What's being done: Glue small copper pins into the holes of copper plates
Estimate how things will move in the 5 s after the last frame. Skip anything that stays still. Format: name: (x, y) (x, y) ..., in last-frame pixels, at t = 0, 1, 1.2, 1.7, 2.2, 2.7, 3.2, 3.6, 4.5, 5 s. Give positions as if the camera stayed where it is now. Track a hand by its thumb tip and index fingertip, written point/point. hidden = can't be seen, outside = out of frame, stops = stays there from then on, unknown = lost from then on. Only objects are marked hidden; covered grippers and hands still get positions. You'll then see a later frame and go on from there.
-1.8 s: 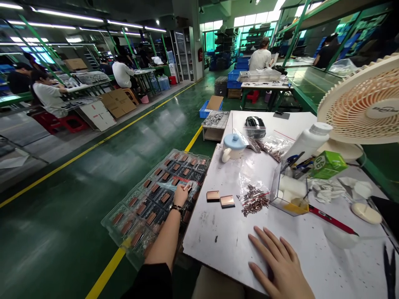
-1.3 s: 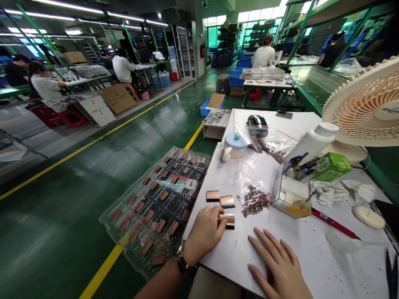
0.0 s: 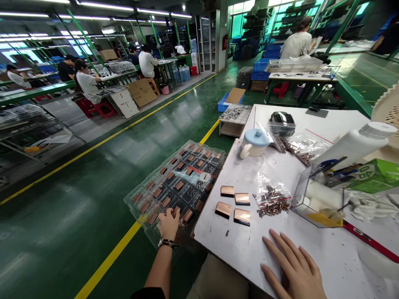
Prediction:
copper plate with black edge: hidden (238, 241) (233, 233) (232, 228) stops
copper plate with black edge: hidden hidden hidden hidden outside (338, 287) (297, 258) (294, 256) stops
clear zip bag of copper pins: (271, 186) (271, 186) (271, 186) (271, 186) (271, 186) (271, 186) (271, 186) (275, 178) (272, 187) (274, 186)
clear desk organizer with tools: (319, 196) (319, 196) (319, 196) (319, 196) (319, 196) (319, 196) (320, 194) (326, 192) stops
left hand: (177, 212)/(172, 211) (244, 244)/(240, 236) (239, 233)/(235, 223) outside/(333, 271) outside (348, 285)/(335, 279) (294, 250)/(290, 250) (263, 204)/(284, 200) (261, 193)/(298, 195) (260, 195)/(298, 195)
right hand: (267, 265)/(265, 237) (268, 265)/(264, 239) (267, 264)/(263, 239) (298, 298)/(289, 287) outside outside (315, 231)/(309, 224) (323, 224)/(322, 218) (308, 240)/(297, 226) (310, 243)/(300, 232)

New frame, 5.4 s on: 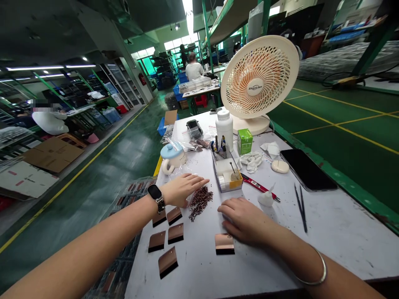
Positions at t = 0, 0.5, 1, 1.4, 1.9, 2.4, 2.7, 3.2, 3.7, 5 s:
clear zip bag of copper pins: (197, 186) (196, 186) (196, 185) (195, 184) (185, 179) (178, 172) (159, 174) (162, 181) stops
pile of small copper pins: (199, 205) (199, 205) (199, 205) (199, 205) (199, 205) (199, 205) (197, 211) (198, 211) (197, 211) (193, 213)
left hand: (187, 202)/(210, 181) (186, 199)/(205, 179) (188, 195)/(204, 179) (187, 194)/(196, 191) (182, 185)/(184, 179) (177, 178)/(174, 170) (160, 179)/(149, 173) (162, 186)/(153, 183) stops
right hand: (227, 221)/(221, 217) (227, 220)/(223, 217) (227, 221)/(223, 218) (227, 220)/(224, 218) (228, 220)/(225, 219) (215, 225)/(207, 206) (196, 196)/(202, 182) (185, 189)/(189, 191) (172, 194)/(175, 200) (176, 202)/(183, 216)

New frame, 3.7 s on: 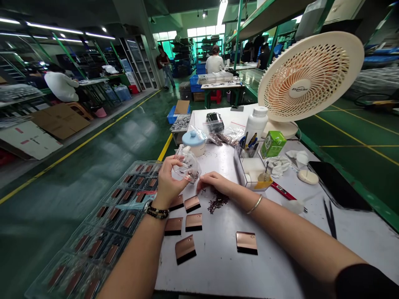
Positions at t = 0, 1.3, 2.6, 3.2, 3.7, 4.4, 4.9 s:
pile of small copper pins: (218, 203) (217, 204) hidden (218, 214) (221, 214) (225, 214) (226, 213)
right hand: (196, 180)/(196, 188) (202, 189)/(205, 205) (207, 212)/(214, 213) (204, 207)/(208, 214) (208, 213)/(214, 223) (207, 204)/(212, 217) (211, 190)/(211, 205)

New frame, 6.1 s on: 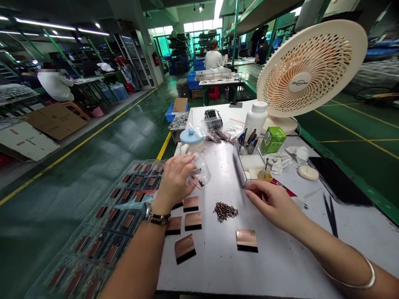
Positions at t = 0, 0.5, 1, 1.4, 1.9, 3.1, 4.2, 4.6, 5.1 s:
clear zip bag of copper pins: (198, 172) (208, 184) (198, 174) (195, 173) (190, 168) (214, 164) stops
clear desk organizer with tools: (252, 165) (252, 166) (251, 165) (250, 165) (250, 165) (248, 162) (245, 162) stops
left hand: (195, 175)/(198, 169) (199, 188)/(215, 178) (191, 178)/(202, 168) (185, 174)/(191, 176) (181, 173)/(188, 168) (216, 190)/(224, 188) (216, 193)/(225, 190) (218, 194)/(230, 187) (216, 190)/(227, 186)
right hand: (247, 194)/(249, 197) (256, 187)/(256, 178) (255, 187)/(255, 182) (255, 187)/(254, 181) (257, 188)/(257, 180) (248, 189)/(251, 173) (250, 189)/(247, 174) (249, 194)/(247, 173) (256, 209)/(248, 193)

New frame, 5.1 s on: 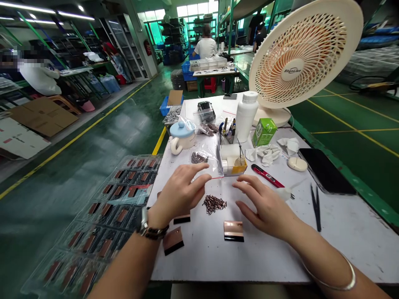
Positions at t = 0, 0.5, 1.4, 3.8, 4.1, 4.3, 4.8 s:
copper plate with black edge: (234, 231) (234, 231) (244, 246) (236, 248) stops
small white glue bottle with needle tip: (283, 194) (283, 194) (283, 194) hidden (295, 254) (293, 254) (289, 251)
left hand: (201, 184)/(211, 180) (229, 251)/(227, 223) (240, 251)/(237, 244) (235, 243)/(226, 232) (236, 245)/(226, 235) (237, 246)/(226, 236) (240, 244)/(228, 234)
right hand: (241, 201)/(233, 186) (293, 251)/(283, 231) (305, 213)/(304, 203) unknown

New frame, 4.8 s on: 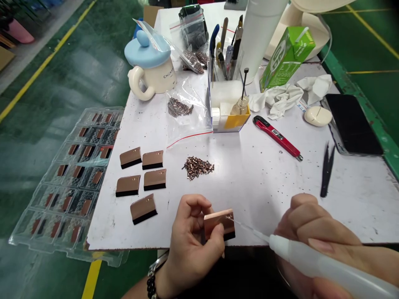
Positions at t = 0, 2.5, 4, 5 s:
small white glue bottle with needle tip: (313, 261) hidden (265, 162) (265, 162)
left hand: (224, 221)/(210, 210) (219, 222)/(207, 212) (222, 234)/(217, 222) (218, 229)/(211, 218)

